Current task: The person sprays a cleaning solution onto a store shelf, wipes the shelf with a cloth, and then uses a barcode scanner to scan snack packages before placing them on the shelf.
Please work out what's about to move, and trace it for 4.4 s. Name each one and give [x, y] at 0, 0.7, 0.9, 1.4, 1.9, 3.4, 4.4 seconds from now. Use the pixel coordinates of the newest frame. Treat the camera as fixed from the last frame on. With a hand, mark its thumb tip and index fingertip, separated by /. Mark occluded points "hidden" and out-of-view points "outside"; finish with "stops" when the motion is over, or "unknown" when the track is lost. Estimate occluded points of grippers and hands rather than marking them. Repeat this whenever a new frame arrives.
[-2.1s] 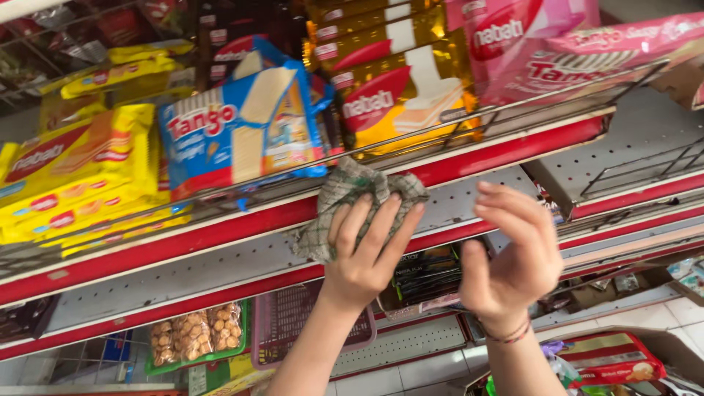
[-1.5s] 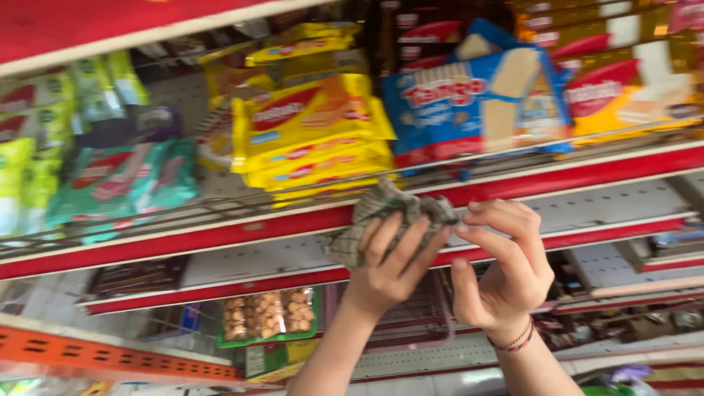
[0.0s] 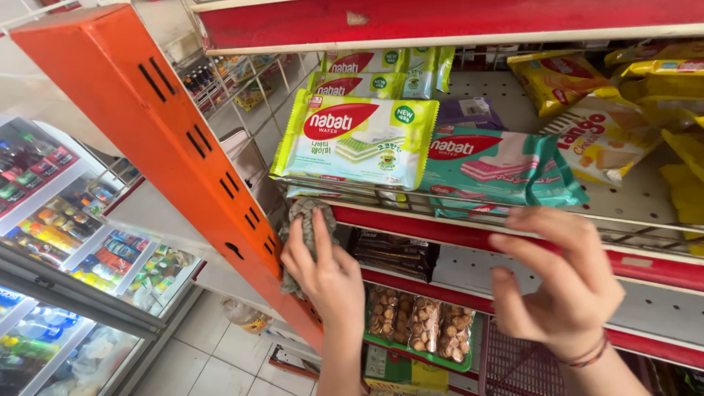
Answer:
green checkered cloth: [306, 236] outside outside [239, 64] [439, 38] outside hidden
left hand: [326, 248]/[317, 211] outside [552, 52]/outside [288, 99]/[286, 46] [496, 75]/[529, 24] unknown
right hand: [503, 263]/[505, 238] outside [581, 92]/outside [457, 107]/[468, 33] [568, 129]/[574, 19] unknown

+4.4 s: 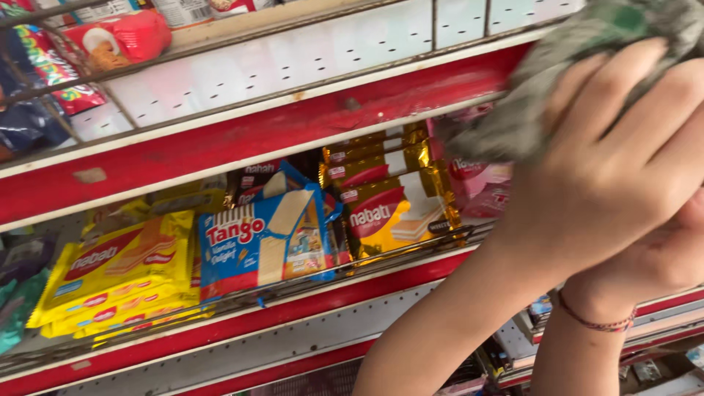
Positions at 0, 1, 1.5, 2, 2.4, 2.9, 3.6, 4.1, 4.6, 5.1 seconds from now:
green checkered cloth: [577, 72] [567, 70] [126, 155] outside outside outside outside outside [66, 175] [381, 155]
left hand: [693, 140]/outside [652, 111]/[668, 78] [165, 211]/[129, 136] outside outside outside outside outside [116, 214]/[82, 143] [495, 160]/[494, 88]
right hand: [693, 197]/[688, 132] [634, 231]/[638, 162] [296, 250]/[310, 150] outside outside unknown

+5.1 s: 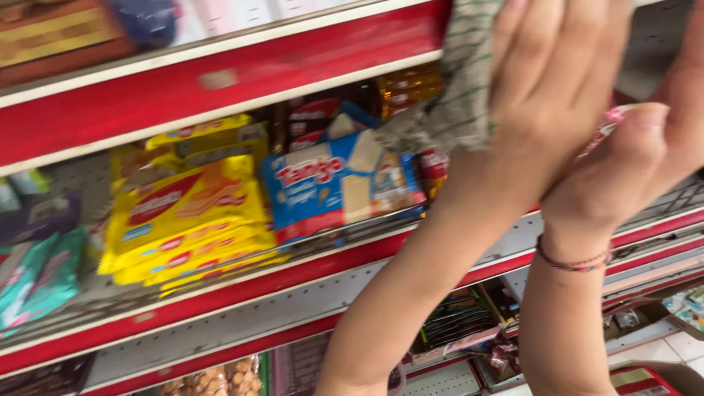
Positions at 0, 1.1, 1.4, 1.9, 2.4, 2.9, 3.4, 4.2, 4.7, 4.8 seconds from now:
green checkered cloth: [468, 77] [635, 195] outside outside outside [643, 385] [604, 368] stops
left hand: [603, 59]/outside [683, 276]/[697, 265] outside outside outside [566, 392]/[544, 352] [561, 395]/[549, 361] outside outside outside
right hand: [648, 115]/[662, 40] outside outside/[527, 313] outside outside [643, 395]/[661, 382] outside outside outside outside

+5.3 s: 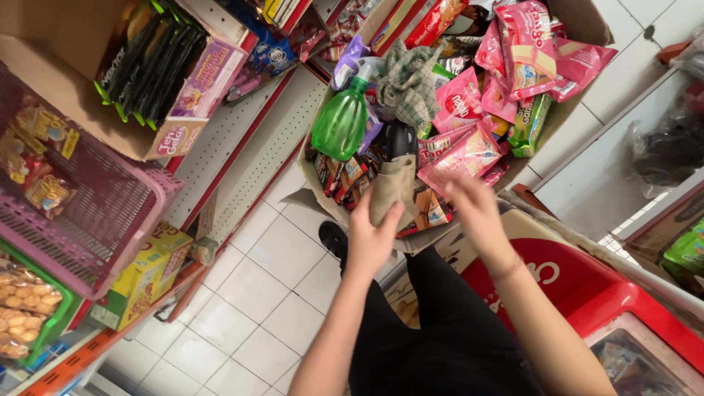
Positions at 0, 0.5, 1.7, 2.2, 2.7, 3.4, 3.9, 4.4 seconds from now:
green checkered cloth: [407, 84] [407, 84] [407, 84] [407, 84] [407, 84] [407, 84] [394, 88] [437, 225]
folded beige cloth: [394, 192] [386, 213] [346, 320] [268, 270] [300, 296] [415, 216] stops
pink Tango strawberry wafer pack: [464, 157] [459, 161] [404, 210] [356, 274] [385, 246] [534, 162] [533, 178] [443, 167]
left hand: [405, 205]/[390, 180] [392, 221]/[383, 206] [356, 328]/[363, 312] [272, 315]/[259, 252] [339, 322]/[313, 298] [423, 208]/[418, 178] [406, 117]/[389, 83] [453, 255]/[437, 203]
right hand: [451, 188]/[445, 169] [470, 174]/[484, 156] [438, 217]/[376, 175] [351, 252]/[348, 227] [375, 264]/[339, 229] [592, 167]/[542, 128] [574, 169]/[530, 143] [476, 204]/[442, 187]

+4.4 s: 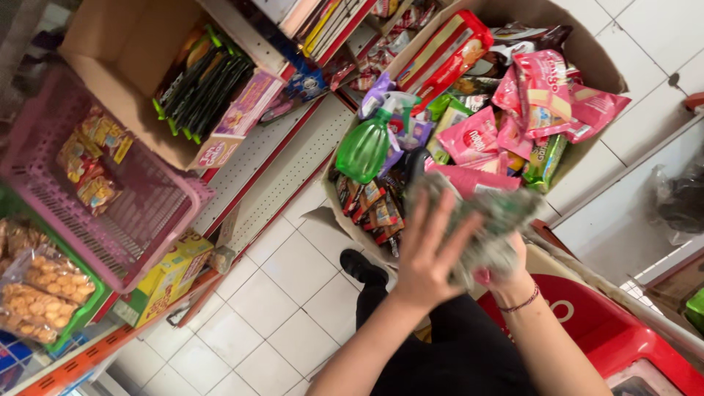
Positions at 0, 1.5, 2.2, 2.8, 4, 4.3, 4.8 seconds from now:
green checkered cloth: [475, 225] [398, 275] [402, 249] [393, 198] [392, 224] stops
pink Tango strawberry wafer pack: [475, 187] [387, 216] [396, 225] [451, 180] [521, 208] [523, 202] [537, 201]
black barcode scanner: [415, 165] [415, 165] [415, 165] [415, 165] [436, 181] [436, 174] [421, 176]
left hand: [488, 257]/[476, 208] [417, 308]/[396, 288] [411, 282]/[402, 257] [406, 218]/[389, 192] [419, 207]/[425, 150] [434, 200]/[426, 148] [406, 176]/[423, 160]
right hand: [507, 219]/[475, 202] [407, 226]/[380, 205] [427, 221]/[396, 224] [451, 218]/[466, 156] [544, 213]/[548, 200] [547, 211]/[550, 199] [568, 214]/[566, 200]

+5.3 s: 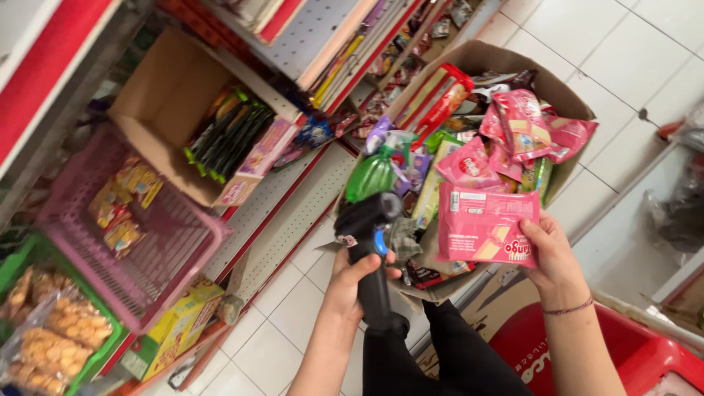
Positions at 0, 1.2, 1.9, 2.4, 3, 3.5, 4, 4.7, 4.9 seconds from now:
pink Tango strawberry wafer pack: [488, 225] [431, 245] [316, 320] [241, 352] outside outside hidden outside outside
black barcode scanner: [368, 225] outside outside outside outside hidden hidden hidden hidden
left hand: [376, 251]/[381, 237] [336, 384]/[319, 360] outside/[278, 353] outside outside outside unknown
right hand: [524, 219]/[510, 205] [447, 220]/[435, 213] [346, 365]/[326, 377] [221, 357]/[195, 312] outside unknown

